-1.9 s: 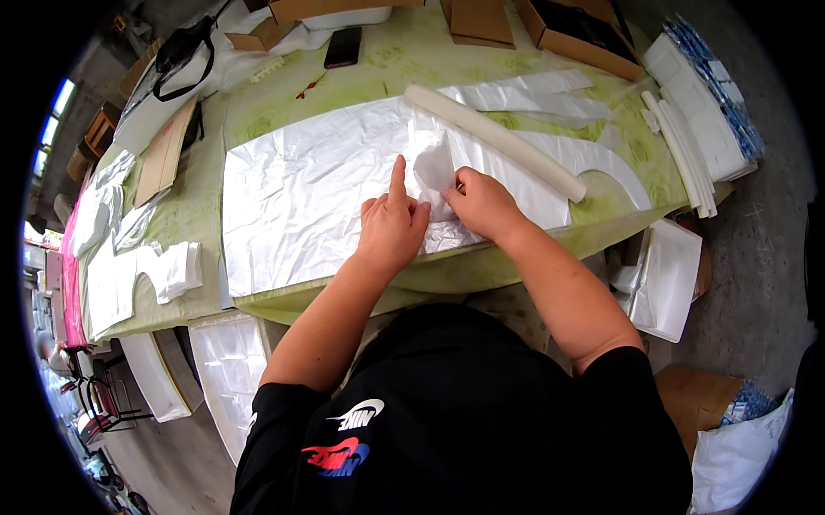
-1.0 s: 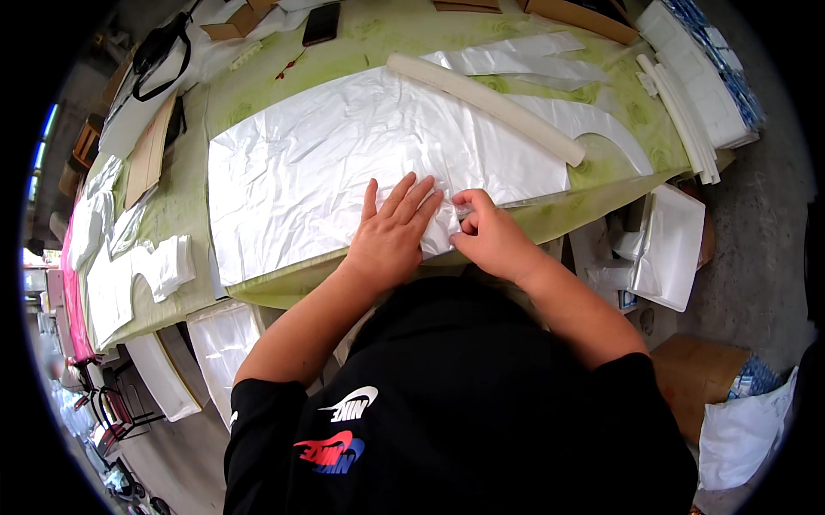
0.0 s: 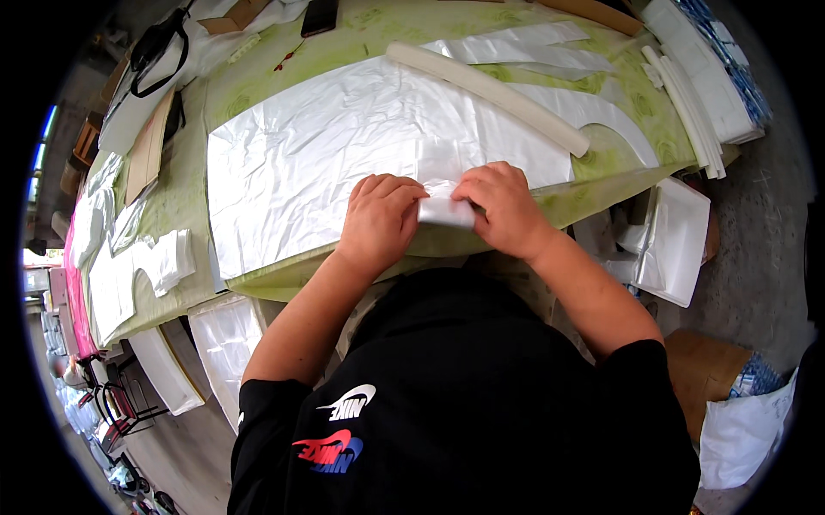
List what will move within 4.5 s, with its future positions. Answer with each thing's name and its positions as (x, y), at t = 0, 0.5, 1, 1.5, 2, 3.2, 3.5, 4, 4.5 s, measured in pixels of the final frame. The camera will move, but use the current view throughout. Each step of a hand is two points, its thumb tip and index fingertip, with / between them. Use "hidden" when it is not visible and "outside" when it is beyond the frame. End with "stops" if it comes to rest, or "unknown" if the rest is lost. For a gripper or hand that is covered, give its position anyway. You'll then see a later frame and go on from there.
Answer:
cream-colored tube: (494, 93) (494, 93) (494, 93) (494, 93) (494, 93) (494, 93) (478, 109) (464, 151) (464, 151)
white plastic apron: (442, 193) (437, 165) (439, 171) (414, 253) (391, 251) hidden hidden hidden hidden
white plastic apron: (387, 142) (387, 142) (387, 142) (387, 142) (387, 142) (387, 142) (387, 142) (476, 126) (552, 149)
left hand: (415, 207)/(420, 193) (417, 184)/(408, 142) (442, 222)/(438, 177) (412, 242)/(422, 231) (370, 241)/(375, 238) (148, 239)/(135, 228) (324, 182)/(318, 149) (540, 175)/(536, 144) (539, 120)/(512, 102)
right hand: (465, 210)/(461, 194) (452, 183)/(471, 182) (453, 187)/(446, 144) (426, 249)/(420, 200) (416, 233)/(410, 211) (544, 141)/(543, 107) (522, 187)/(527, 145) (521, 213)/(540, 184) (523, 167)/(530, 131)

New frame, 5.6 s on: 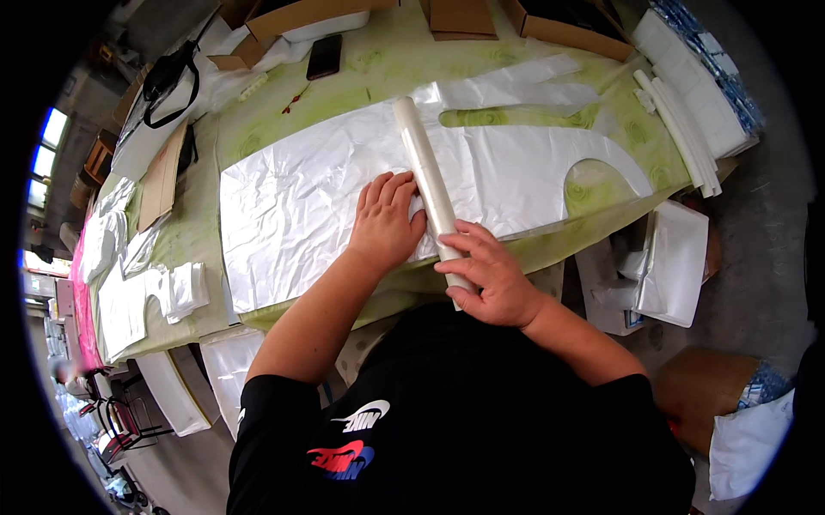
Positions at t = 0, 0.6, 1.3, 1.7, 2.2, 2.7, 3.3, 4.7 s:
cream-colored tube: (433, 200) (399, 208) (381, 213) (380, 213) (378, 215) (380, 214) (317, 230) (349, 222)
white plastic apron: (419, 174) (395, 177) (378, 182) (386, 181) (358, 187) (395, 186) (329, 200) (332, 180)
left hand: (418, 213)/(413, 184) (421, 229)/(417, 196) (391, 237)/(385, 214) (389, 235)/(383, 213) (351, 235)/(337, 214) (353, 224)/(356, 197) (303, 241)/(295, 225) (352, 192)/(312, 170)
right hand: (454, 291)/(443, 270) (437, 210)/(428, 182) (546, 105)/(547, 89) (472, 148)/(466, 120) (349, 226)/(340, 217) (393, 245)/(383, 223) (367, 309)/(360, 306) (386, 300)/(382, 225)

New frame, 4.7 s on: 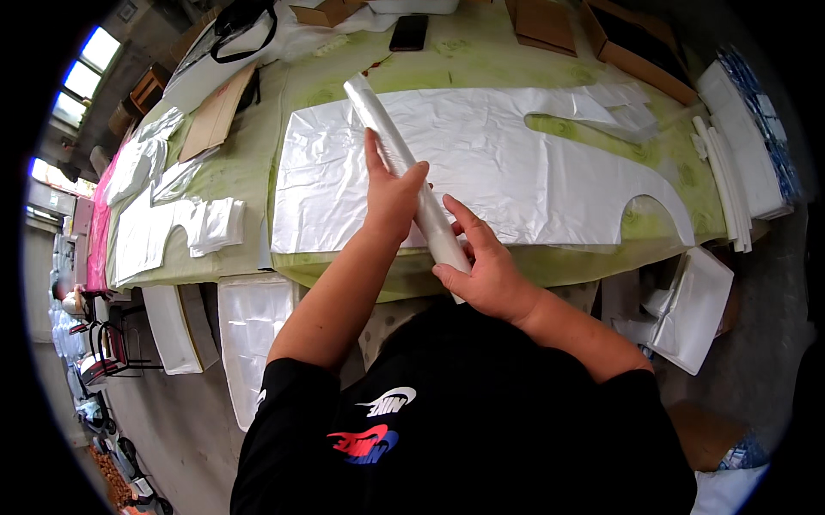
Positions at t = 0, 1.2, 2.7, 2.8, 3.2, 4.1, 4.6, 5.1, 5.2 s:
cream-colored tube: (412, 191) (455, 198) (515, 154) (519, 146) (518, 166) (553, 141) stops
white plastic apron: (392, 152) (432, 165) (471, 192) (471, 188) (478, 196) (489, 212) (493, 183) (500, 197) (504, 198)
left hand: (420, 164)/(381, 135) (397, 111)/(391, 120) (452, 260)/(484, 223) (453, 258)/(484, 219) (458, 264)/(488, 232) (469, 258)/(483, 226) (466, 219)/(459, 172) (488, 262)/(503, 209) (485, 267)/(505, 216)
right hand: (434, 275)/(445, 201) (485, 283)/(494, 222) (563, 200)/(566, 170) (568, 195)/(573, 166) (575, 203)/(579, 172) (507, 245)/(499, 231) (501, 211)/(506, 208) (509, 242)/(517, 211) (517, 243)/(524, 209)

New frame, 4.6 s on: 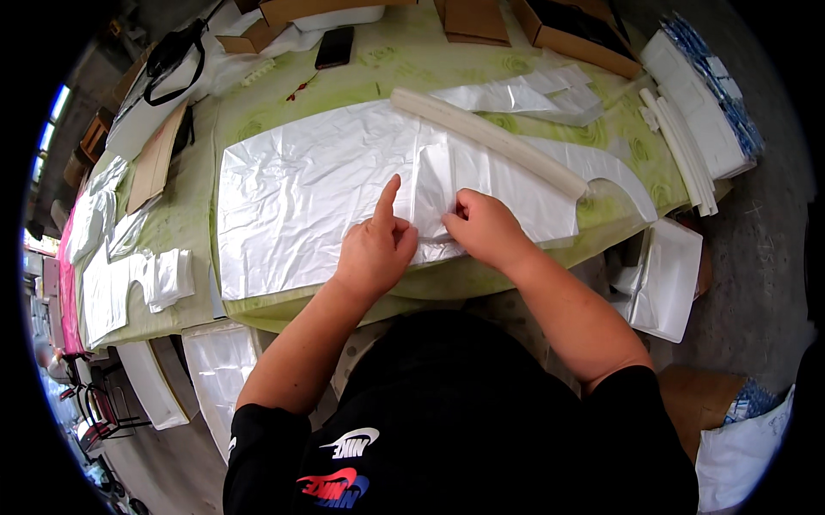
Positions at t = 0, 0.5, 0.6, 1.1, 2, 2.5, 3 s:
white plastic apron: (434, 193) (444, 206) (448, 208) (459, 215) (459, 242) (464, 216) (470, 198)
left hand: (411, 236)/(398, 188) (442, 276)/(449, 218) (440, 282)/(452, 226) (442, 266)/(464, 214) (443, 266)/(458, 223) (442, 230)/(446, 216) (454, 210)/(441, 186)
right hand: (447, 220)/(453, 216) (460, 252)/(464, 217) (468, 252)/(471, 215) (490, 228)/(474, 204) (484, 273)/(475, 261) (481, 241)/(482, 226) (484, 217)/(495, 218)

